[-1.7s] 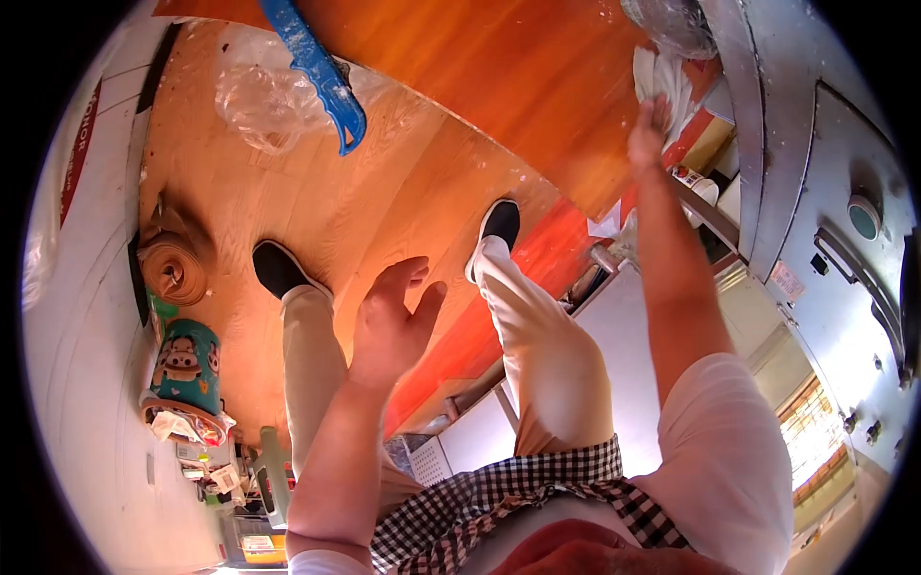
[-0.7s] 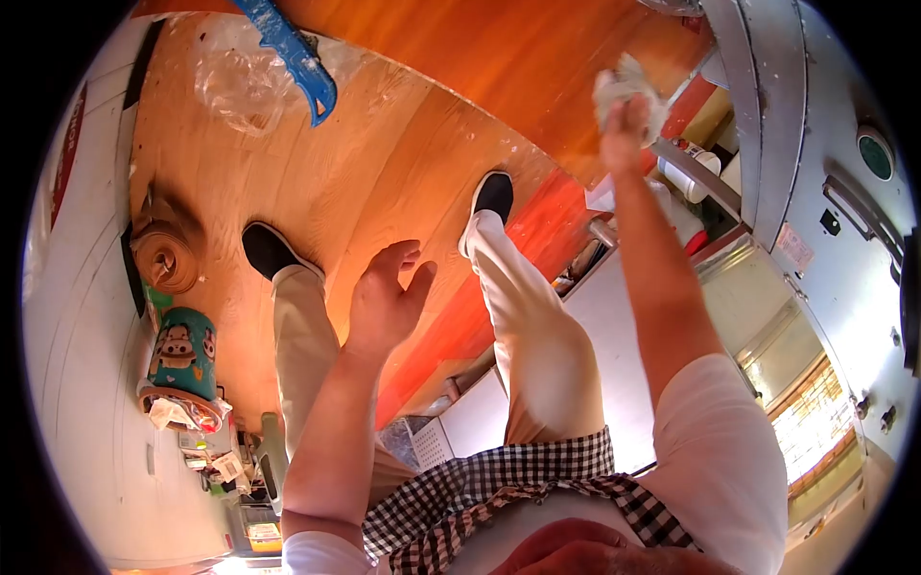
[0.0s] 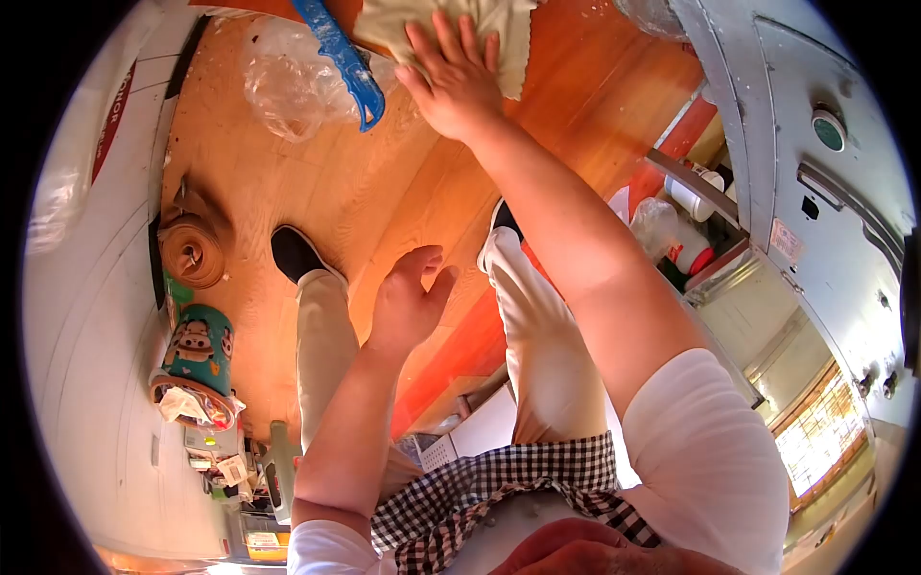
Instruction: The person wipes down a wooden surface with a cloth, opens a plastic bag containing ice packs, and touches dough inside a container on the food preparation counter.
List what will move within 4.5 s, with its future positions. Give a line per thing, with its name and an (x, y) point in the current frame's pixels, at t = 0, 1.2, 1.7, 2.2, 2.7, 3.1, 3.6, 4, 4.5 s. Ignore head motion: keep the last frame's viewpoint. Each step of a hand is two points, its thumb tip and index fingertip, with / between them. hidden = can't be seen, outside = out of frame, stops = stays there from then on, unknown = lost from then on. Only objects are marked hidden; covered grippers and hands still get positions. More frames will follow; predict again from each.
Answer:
cream wiping cloth: (446, 29) (534, 85) (523, 75) stops
clear plastic bag with white contents: (302, 82) (302, 82) (302, 82) (302, 82) (255, 120) (198, 215) (193, 274) (230, 223) (229, 215)
left hand: (449, 273)/(436, 253) (426, 287)/(411, 266) (386, 279)/(372, 259) (347, 278)/(335, 258) (298, 261)/(283, 246) (312, 271)/(256, 249) (306, 262)/(261, 239) (287, 257)/(261, 230) (248, 254)/(200, 253)
right hand: (411, 71)/(422, 27) (487, 119)/(515, 81) (405, 148)/(417, 115) (297, 106)/(336, 72) (262, 175)/(279, 141) (219, 256)/(215, 213) (189, 267)/(199, 243) (287, 216)/(295, 193) (276, 206)/(277, 165)

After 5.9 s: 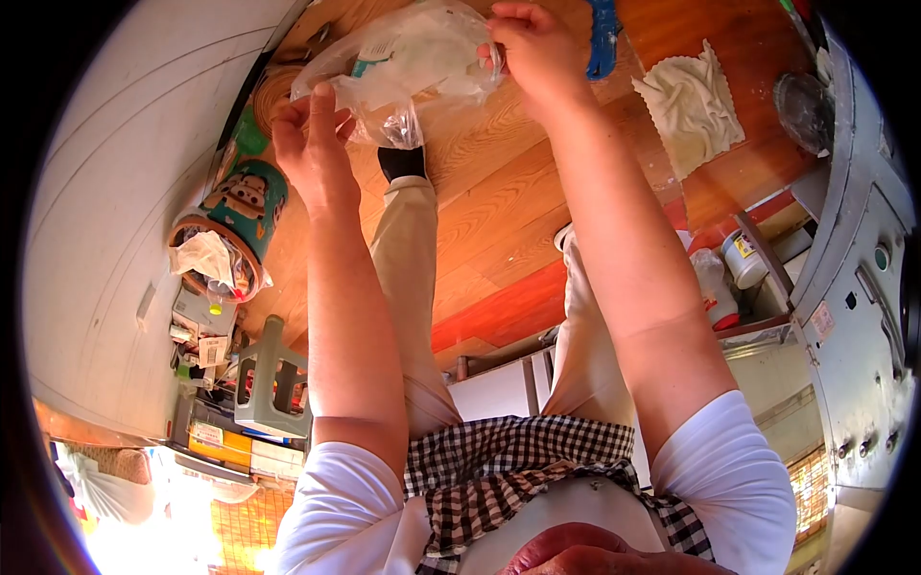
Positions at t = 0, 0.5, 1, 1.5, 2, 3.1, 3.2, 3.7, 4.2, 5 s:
clear plastic bag with white contents: (407, 68) (410, 81) (410, 89) (342, 163) hidden outside outside outside outside hidden
left hand: (334, 100)/(313, 102) (329, 115)/(292, 107) (322, 145)/(276, 120) (172, 362)/(126, 230) unknown
right hand: (494, 24)/(494, 12) (546, 1)/outside (580, 29)/(566, 15) (822, 122)/(764, 54) unknown

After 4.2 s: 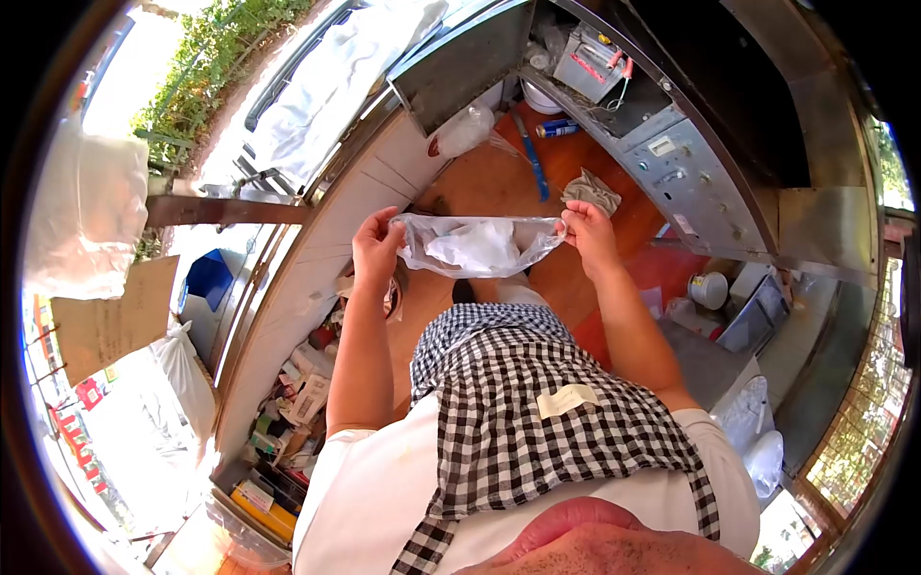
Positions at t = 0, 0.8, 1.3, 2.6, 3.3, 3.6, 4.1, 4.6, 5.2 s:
clear plastic bag with white contents: (478, 244) (491, 215) (482, 222) (477, 194) (510, 232) (504, 233) (502, 220) (510, 216) (477, 240)
metal cabinet door: (460, 69) (460, 69) (460, 69) (463, 65) (520, 78) (521, 85) (507, 87) (511, 84) (497, 76)
left hand: (401, 225)/(397, 212) (446, 194)/(441, 186) (437, 175)/(434, 167) (424, 108)/(401, 97) (496, 158)/(484, 146) (476, 184)/(466, 169) (475, 165)/(463, 143) (470, 170)/(457, 154) (399, 241)/(389, 231)
right hand: (565, 212)/(566, 205) (595, 184)/(594, 180) (581, 193)/(585, 186) (563, 193)/(563, 193) (569, 201)/(569, 200) (568, 204)/(567, 203) (551, 194)/(551, 192) (545, 197)/(545, 194) (522, 194)/(521, 192)

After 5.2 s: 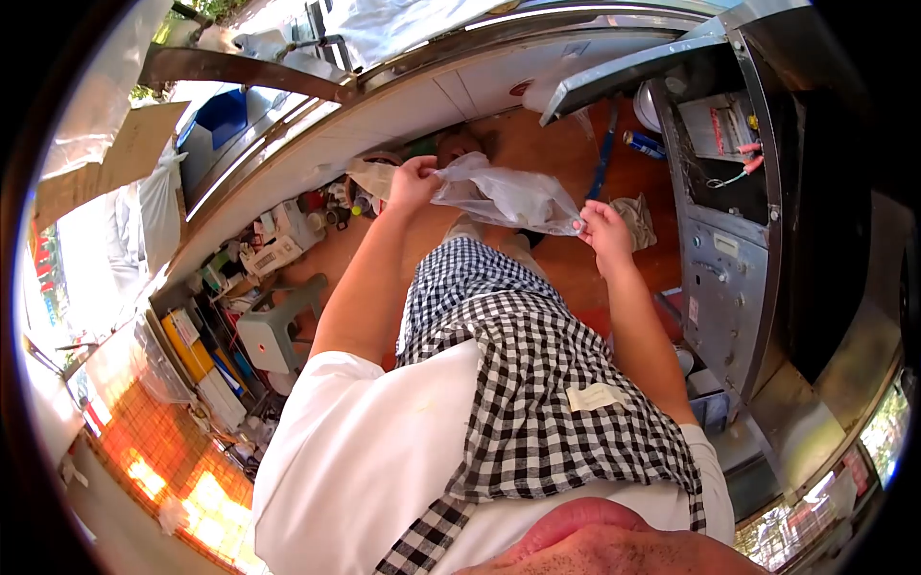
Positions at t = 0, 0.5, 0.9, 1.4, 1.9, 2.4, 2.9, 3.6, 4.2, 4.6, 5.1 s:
clear plastic bag with white contents: (508, 194) (489, 185) (508, 177) (489, 182) (489, 214) (477, 158) (487, 150) stops
metal cabinet door: (633, 75) (633, 45) stops
left hand: (439, 176)/(434, 159) (413, 188)/(402, 170) (416, 184)/(406, 158) (405, 227)/(402, 207) (407, 221)/(407, 205) (398, 184)/(386, 168) (385, 215)/(377, 207) (412, 191)/(407, 181) (482, 232)/(477, 218) (497, 217)/(491, 210) (511, 216)/(509, 207)
right hand: (585, 208)/(584, 204) (552, 191)/(551, 183) (549, 172)/(550, 164) (510, 188)/(513, 181) (500, 191)/(506, 184) (493, 160)/(508, 149) (560, 238)/(567, 235) (559, 344)/(557, 344) (559, 376)/(555, 374) (546, 375)/(543, 373) (518, 389)/(515, 386)

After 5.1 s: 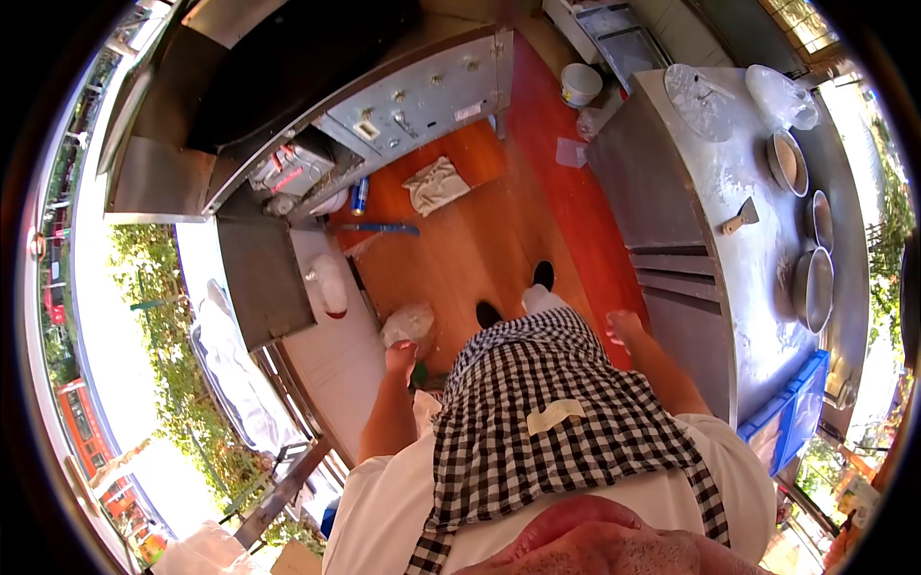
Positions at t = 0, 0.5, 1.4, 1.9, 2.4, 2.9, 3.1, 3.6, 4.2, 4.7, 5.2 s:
left hand: (415, 345)/(413, 343) (445, 295)/(444, 296) (452, 287)/(451, 292) (442, 226)/(443, 228) (488, 211)/(491, 213) (553, 235)/(550, 239) (582, 219)/(580, 214) (696, 238)/(696, 230) (762, 312)/(760, 302) (769, 329)/(767, 321) (773, 370)/(772, 359)
right hand: (607, 315)/(606, 316) (634, 281)/(633, 283) (629, 262)/(630, 263) (633, 289)/(631, 293) (618, 355)/(620, 358) (685, 350)/(681, 353) (685, 376)/(682, 378) (660, 416)/(652, 418) (757, 441)/(749, 437) (782, 454)/(779, 453) (782, 430)/(787, 428)

